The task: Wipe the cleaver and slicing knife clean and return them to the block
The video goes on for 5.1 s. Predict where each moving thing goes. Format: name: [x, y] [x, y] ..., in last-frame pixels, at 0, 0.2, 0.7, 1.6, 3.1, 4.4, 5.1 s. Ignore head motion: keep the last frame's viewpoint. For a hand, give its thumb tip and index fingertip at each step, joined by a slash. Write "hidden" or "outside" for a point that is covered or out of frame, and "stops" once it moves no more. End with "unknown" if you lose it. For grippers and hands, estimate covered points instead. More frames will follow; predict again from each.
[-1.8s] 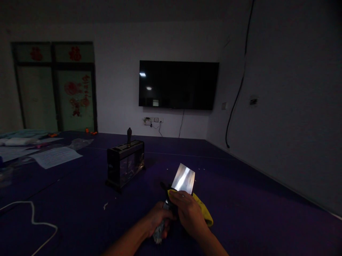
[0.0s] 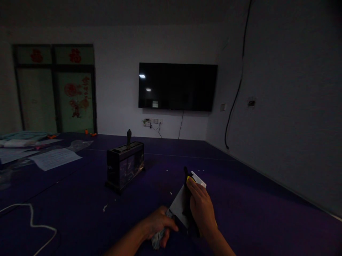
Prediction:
steel cleaver with patterned handle: [179, 205] [178, 202] [179, 205] [183, 208] [166, 192] [182, 207] [179, 201]
yellow and gray cloth: [188, 200] [184, 200] [186, 200] [194, 202] [204, 207] [194, 200] [188, 198]
left hand: [179, 230]/[175, 228] [177, 226]/[174, 226] [178, 229]/[174, 227] [177, 234]/[173, 221] [168, 205]/[163, 213] [178, 232]/[169, 228] [177, 222]/[172, 217]
right hand: [195, 196]/[185, 182] [190, 198]/[178, 186] [192, 195]/[182, 183] [202, 192]/[194, 177] [184, 204]/[170, 197] [200, 193]/[193, 178] [195, 195]/[184, 181]

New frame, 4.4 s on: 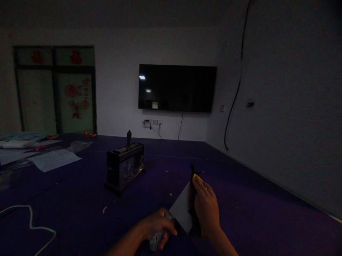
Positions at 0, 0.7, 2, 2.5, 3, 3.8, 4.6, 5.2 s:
steel cleaver with patterned handle: [181, 208] [178, 202] [180, 187] [180, 188] [184, 189] [169, 151] [135, 124] [134, 125]
yellow and gray cloth: [193, 202] [188, 200] [211, 219] [212, 219] [213, 224] [210, 230] [212, 233] [211, 233]
left hand: [178, 234]/[168, 229] [177, 224]/[171, 219] [174, 214]/[171, 212] [172, 213]/[169, 213] [177, 215]/[173, 209] [168, 153]/[167, 152] [125, 110]/[124, 109] [125, 112]/[123, 113]
right hand: [200, 194]/[192, 179] [195, 196]/[184, 183] [187, 198]/[181, 194] [184, 195]/[184, 205] [187, 194]/[188, 205] [205, 192]/[196, 192] [199, 195]/[193, 201] [198, 195]/[193, 203]

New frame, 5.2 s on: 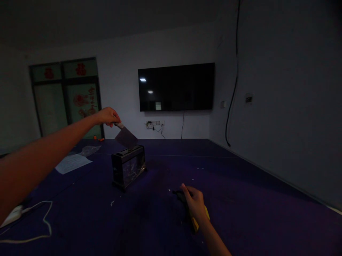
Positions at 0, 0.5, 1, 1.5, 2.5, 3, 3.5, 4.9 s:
steel cleaver with patterned handle: [124, 134] [128, 138] [132, 136] [140, 137] [138, 142] stops
yellow and gray cloth: [191, 215] [191, 215] [191, 213] [203, 207] [202, 207] [192, 213] [185, 206] [178, 204]
slim black-handled slicing knife: [129, 144] [129, 144] [129, 144] [129, 144] [128, 138] [144, 122] [174, 181] [172, 183]
left hand: [120, 123]/[119, 123] [125, 126]/[122, 124] [132, 119]/[130, 116] [142, 133]/[141, 130] [131, 130]/[128, 133] [148, 123]/[146, 118] [173, 219]/[177, 218] [176, 202]/[176, 209]
right hand: [182, 187]/[180, 193] [182, 186]/[180, 193] [180, 186]/[182, 199] [180, 187]/[182, 199] [178, 188]/[181, 200] [177, 190]/[178, 187] [181, 187]/[179, 188] [179, 187]/[176, 188]

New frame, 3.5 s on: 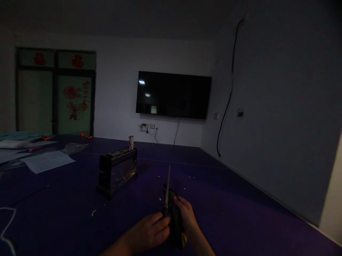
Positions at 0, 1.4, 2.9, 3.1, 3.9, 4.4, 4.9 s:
yellow and gray cloth: [177, 222] [170, 219] [169, 226] stops
left hand: [163, 237]/[168, 236] [168, 217]/[166, 224] [169, 218]/[167, 229] stops
right hand: [174, 198]/[172, 200] [172, 199]/[168, 200] [164, 206]/[163, 206] [164, 205]/[163, 207] [162, 207]/[162, 207] [162, 207]/[161, 203] [164, 205]/[164, 202]

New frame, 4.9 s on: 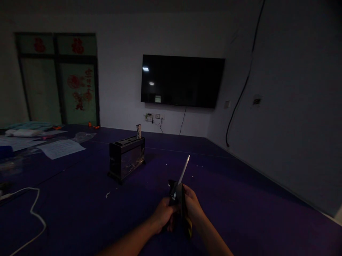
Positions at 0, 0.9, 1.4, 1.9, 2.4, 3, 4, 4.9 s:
yellow and gray cloth: [183, 209] [183, 207] [184, 208] [186, 204] [187, 202] [187, 205] [184, 207] [183, 207]
slim black-handled slicing knife: [180, 181] [180, 182] [180, 183] [183, 187] [184, 188] [183, 186] [180, 184] [181, 185]
left hand: [183, 204]/[181, 212] [182, 207]/[180, 213] [182, 207]/[180, 213] [183, 210]/[178, 216] [183, 211]/[178, 219] [183, 209]/[179, 216] [181, 207]/[178, 214] [181, 207]/[178, 213]
right hand: [176, 191]/[176, 188] [177, 191]/[176, 185] [177, 191]/[175, 186] [185, 185]/[184, 182] [186, 185]/[186, 182] [184, 186]/[182, 183] [178, 188]/[176, 186] [179, 187]/[177, 185]

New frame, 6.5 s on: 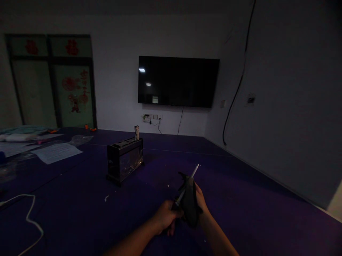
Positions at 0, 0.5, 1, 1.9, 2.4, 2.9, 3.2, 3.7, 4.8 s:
yellow and gray cloth: [190, 201] [187, 204] [186, 204] [197, 198] [195, 200] [192, 201] [189, 202] [189, 202] [196, 200]
right hand: [188, 185]/[186, 183] [183, 185]/[181, 184] [182, 185]/[180, 183] [199, 181]/[198, 181] unknown

